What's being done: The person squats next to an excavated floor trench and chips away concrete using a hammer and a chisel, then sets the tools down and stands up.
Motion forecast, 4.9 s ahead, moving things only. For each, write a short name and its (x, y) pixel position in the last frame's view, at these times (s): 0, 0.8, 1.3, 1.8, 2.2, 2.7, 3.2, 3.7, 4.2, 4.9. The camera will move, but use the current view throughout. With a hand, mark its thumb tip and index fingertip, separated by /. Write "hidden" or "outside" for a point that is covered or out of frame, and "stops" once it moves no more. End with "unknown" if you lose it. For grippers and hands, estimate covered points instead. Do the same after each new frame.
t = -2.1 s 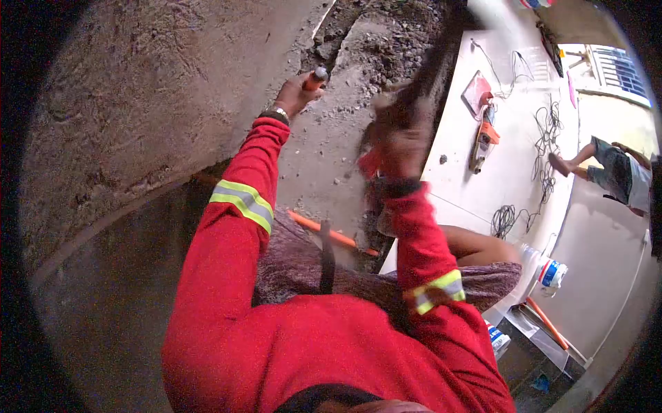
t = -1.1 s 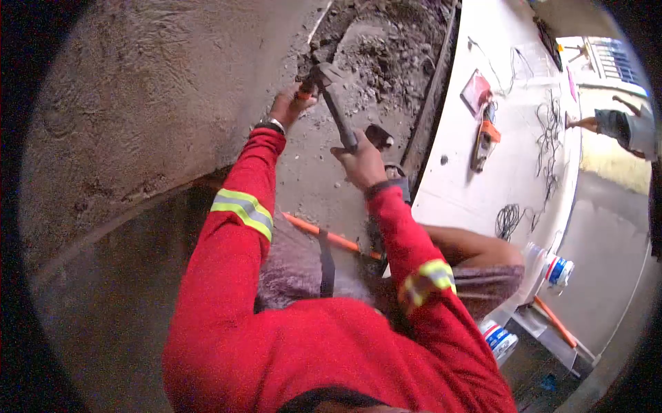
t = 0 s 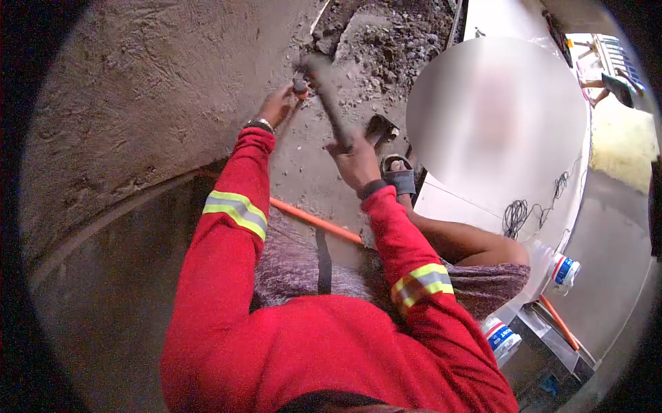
claw hammer with red and black handle: (337, 126) (348, 156) (347, 165) (347, 161) (356, 145) (356, 134) (349, 128) (341, 139) stops
chisel with orange grip: (300, 91) (302, 102) (295, 104) (304, 100) (338, 113) (344, 140) (335, 138) stops
left hand: (292, 96)/(296, 90) (301, 107)/(299, 96) (297, 107)/(297, 105) (304, 104)/(306, 99) (335, 127)/(341, 111) (338, 159)/(342, 138) (310, 147)/(314, 127) (350, 285)/(340, 276) (471, 407)/(476, 358) outside
right hand: (327, 147)/(343, 132) (338, 166)/(347, 164) (338, 170)/(350, 166) (338, 166)/(347, 161) (356, 146)/(360, 145) (350, 150)/(360, 149) (321, 144)/(341, 129) (408, 175)/(396, 168) (566, 287)/(556, 268) outside

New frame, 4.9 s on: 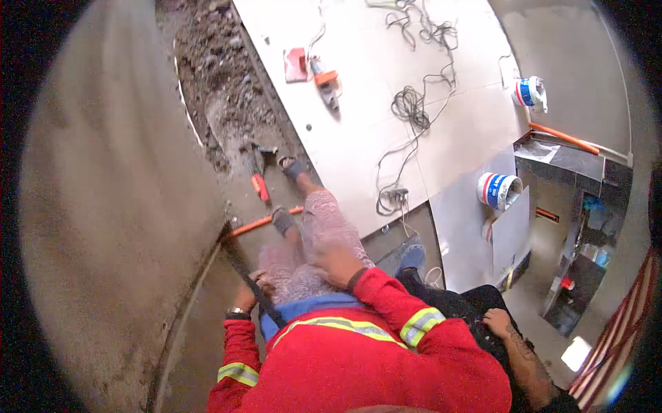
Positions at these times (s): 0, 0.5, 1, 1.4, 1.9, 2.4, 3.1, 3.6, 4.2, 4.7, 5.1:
left hand: (267, 283)/(268, 275) (292, 285)/(287, 277) (371, 196)/(365, 188) (452, 118)/(457, 115) (482, 115)/(481, 116) (506, 135)/(497, 137) (508, 157)/(495, 156) (520, 180)/(507, 179) (519, 180)/(499, 168) (487, 161)/(479, 160) (497, 154)/(489, 153)
right hand: (319, 271)/(317, 260) (378, 221)/(380, 208) (434, 204)/(430, 196) (482, 184)/(476, 186) (527, 170)/(522, 167) (501, 169)/(493, 165) (498, 188)/(485, 175) (489, 194)/(475, 186) (489, 198)/(478, 185) (489, 181)/(475, 173) (488, 175)/(471, 168)

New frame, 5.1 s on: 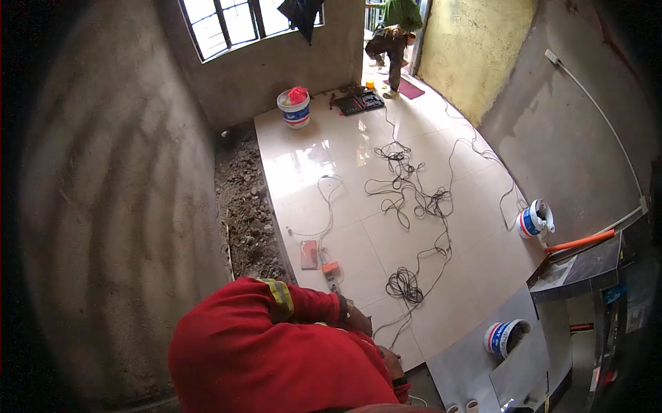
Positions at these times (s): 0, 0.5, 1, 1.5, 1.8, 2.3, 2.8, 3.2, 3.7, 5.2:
left hand: (357, 343)/(359, 342) (359, 339)/(362, 337) (357, 335)/(358, 335) (356, 337)/(356, 338) (358, 343)/(361, 343) (370, 318)/(367, 313) (353, 275)/(345, 280) (382, 296)/(380, 294) (395, 329)/(400, 320) (367, 350)/(368, 348)
right hand: (370, 355)/(369, 349) (374, 352)/(374, 346) (370, 353)/(366, 342) (363, 356)/(363, 351) (362, 356)/(363, 349) (403, 363)/(397, 360) (431, 385)/(428, 383) (420, 373)/(417, 371) (417, 363)/(420, 363) (376, 371)/(387, 363)

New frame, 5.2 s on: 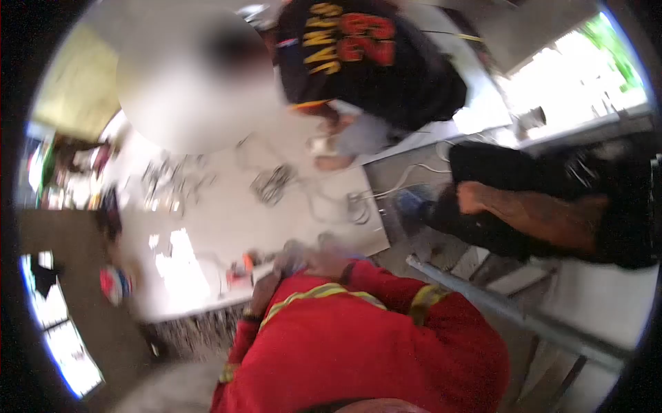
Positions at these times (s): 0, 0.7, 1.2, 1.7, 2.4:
left hand: (279, 281)/(281, 276) (260, 269)/(262, 262) (268, 272)/(271, 264) (271, 275)/(272, 268) (272, 277)/(273, 260)
right hand: (304, 274)/(302, 256) (318, 238)/(322, 226) (289, 265)/(295, 260) (283, 268)/(285, 262) (288, 267)/(292, 262)

